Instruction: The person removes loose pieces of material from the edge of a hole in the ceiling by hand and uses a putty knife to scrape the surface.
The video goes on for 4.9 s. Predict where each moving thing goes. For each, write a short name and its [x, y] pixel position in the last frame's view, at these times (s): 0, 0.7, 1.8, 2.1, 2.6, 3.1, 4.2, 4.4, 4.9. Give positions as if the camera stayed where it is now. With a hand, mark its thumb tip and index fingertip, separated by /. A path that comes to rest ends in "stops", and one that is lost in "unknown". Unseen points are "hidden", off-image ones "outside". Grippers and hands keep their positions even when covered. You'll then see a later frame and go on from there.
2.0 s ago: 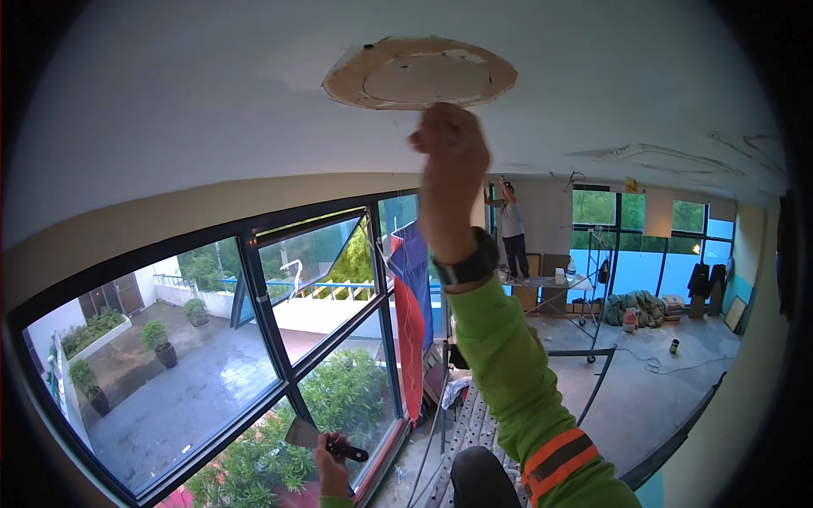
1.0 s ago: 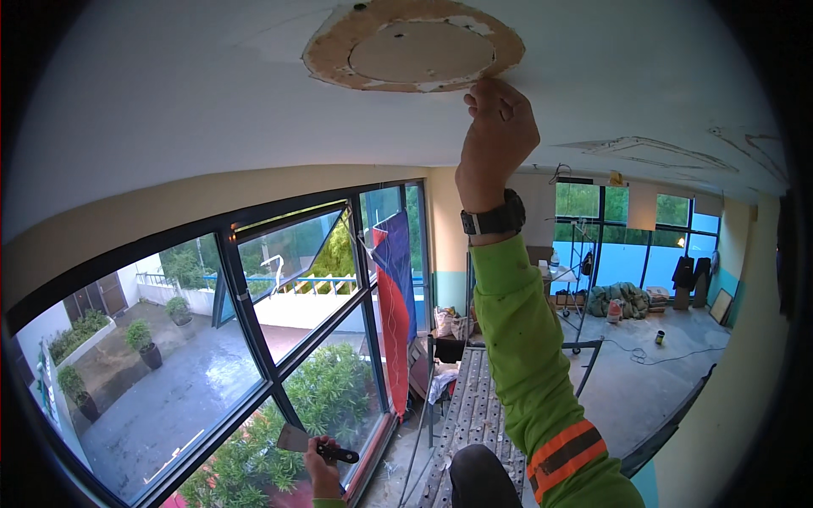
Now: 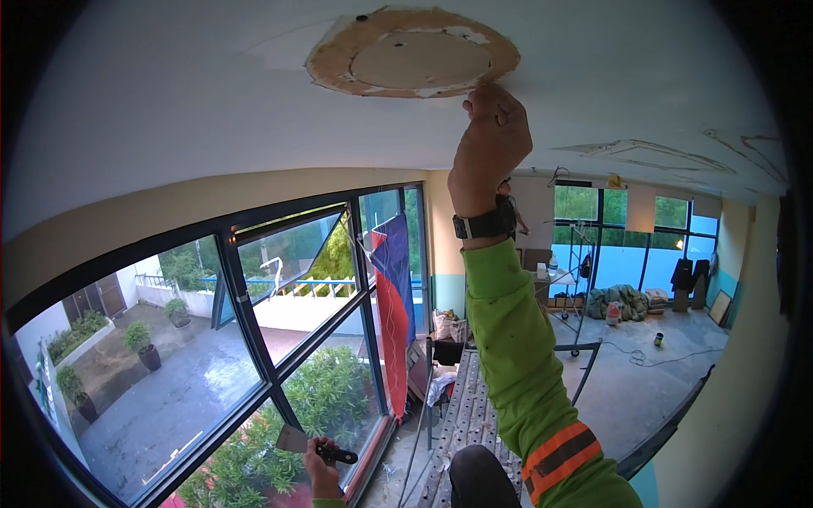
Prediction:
right hand: [482, 94]/[482, 89] [480, 91]/[476, 89] [474, 90]/[482, 88] [472, 89]/[482, 88] [492, 106]/[498, 105] [488, 92]/[489, 88] [484, 91]/[483, 86] [473, 104]/[472, 102] [485, 89]/[489, 87]

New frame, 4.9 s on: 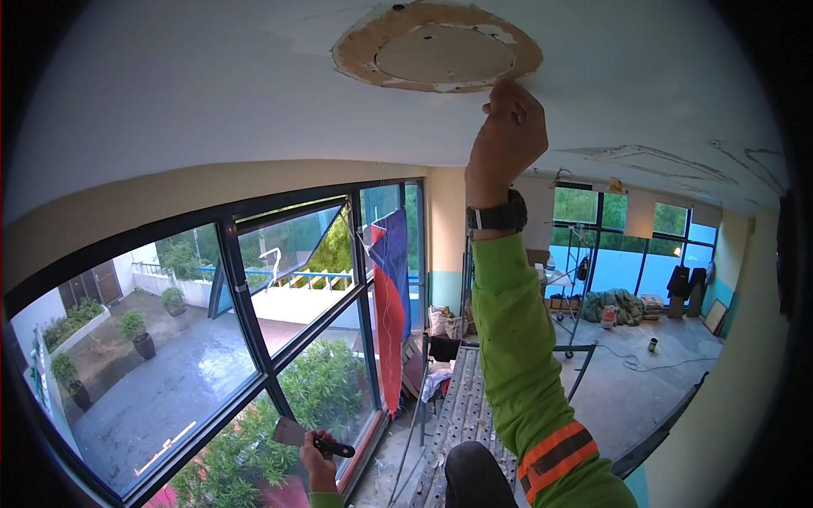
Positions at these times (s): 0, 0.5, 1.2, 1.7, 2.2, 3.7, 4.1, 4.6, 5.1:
right hand: [501, 88]/[504, 86] [497, 85]/[500, 86] [482, 109]/[480, 108] [495, 96]/[495, 92] [491, 90]/[490, 85] [504, 82]/[510, 81] [499, 89]/[504, 88] [527, 77]/[538, 76] [524, 84]/[535, 75]

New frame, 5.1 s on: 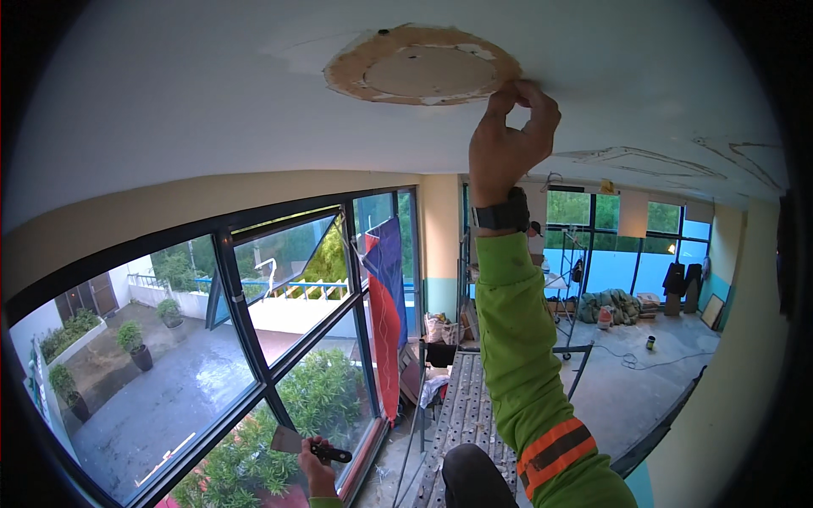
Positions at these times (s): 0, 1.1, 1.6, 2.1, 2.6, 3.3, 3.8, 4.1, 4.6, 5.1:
putty knife with black handle: [310, 447] [309, 447] [309, 447] [309, 447] [308, 448] [311, 446] [320, 446] [313, 451] [350, 438] [363, 437]
left hand: [302, 439]/[311, 439] [299, 440]/[308, 439] [300, 441]/[309, 440] [302, 440]/[309, 439] [301, 441]/[309, 440] [304, 440]/[312, 440] [314, 439]/[322, 441] [309, 442]/[317, 442] [352, 440]/[356, 435] [369, 444]/[374, 435]
right hand: [506, 94]/[516, 85] [508, 85]/[521, 85] [503, 88]/[510, 87] [487, 117]/[500, 108] [500, 98]/[510, 92] [409, 186]/[415, 175] outside outside [370, 442]/[349, 408] [389, 445]/[374, 424]

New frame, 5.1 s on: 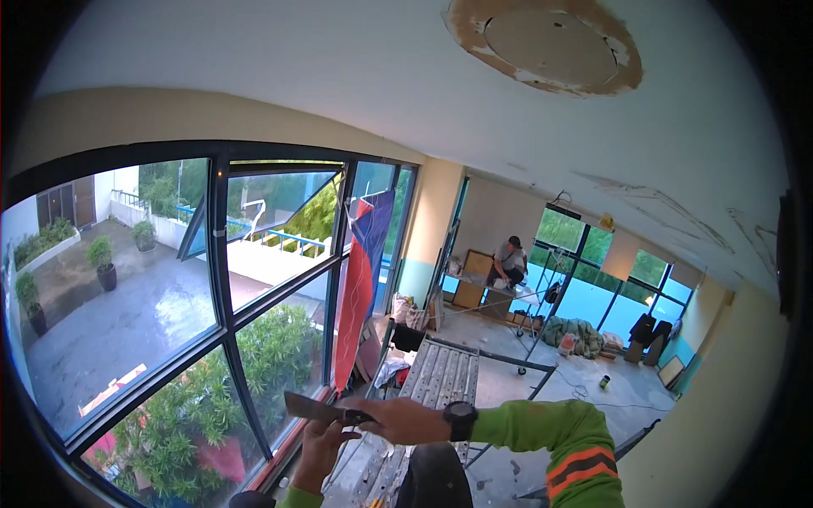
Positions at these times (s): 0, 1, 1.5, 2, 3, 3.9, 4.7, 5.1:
putty knife with black handle: [333, 414] [655, 92] [674, 88] [697, 72] [673, 58] [609, 51] [671, 48] [671, 46]
right hand: [360, 428]/[346, 402] [677, 171]/[687, 119] [699, 170]/[701, 118] [724, 151]/[717, 93] [713, 127]/[700, 68] [673, 123]/[657, 65] [716, 127]/[702, 70] [730, 121]/[715, 62]

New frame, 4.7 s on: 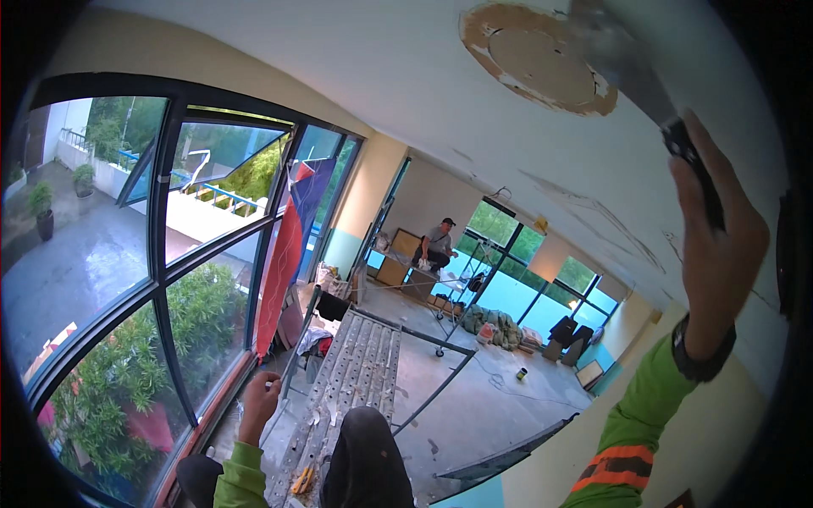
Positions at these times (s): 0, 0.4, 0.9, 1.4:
right hand: [674, 169]/[677, 125] [688, 167]/[691, 124] [691, 170]/[693, 126] [693, 158]/[690, 114]

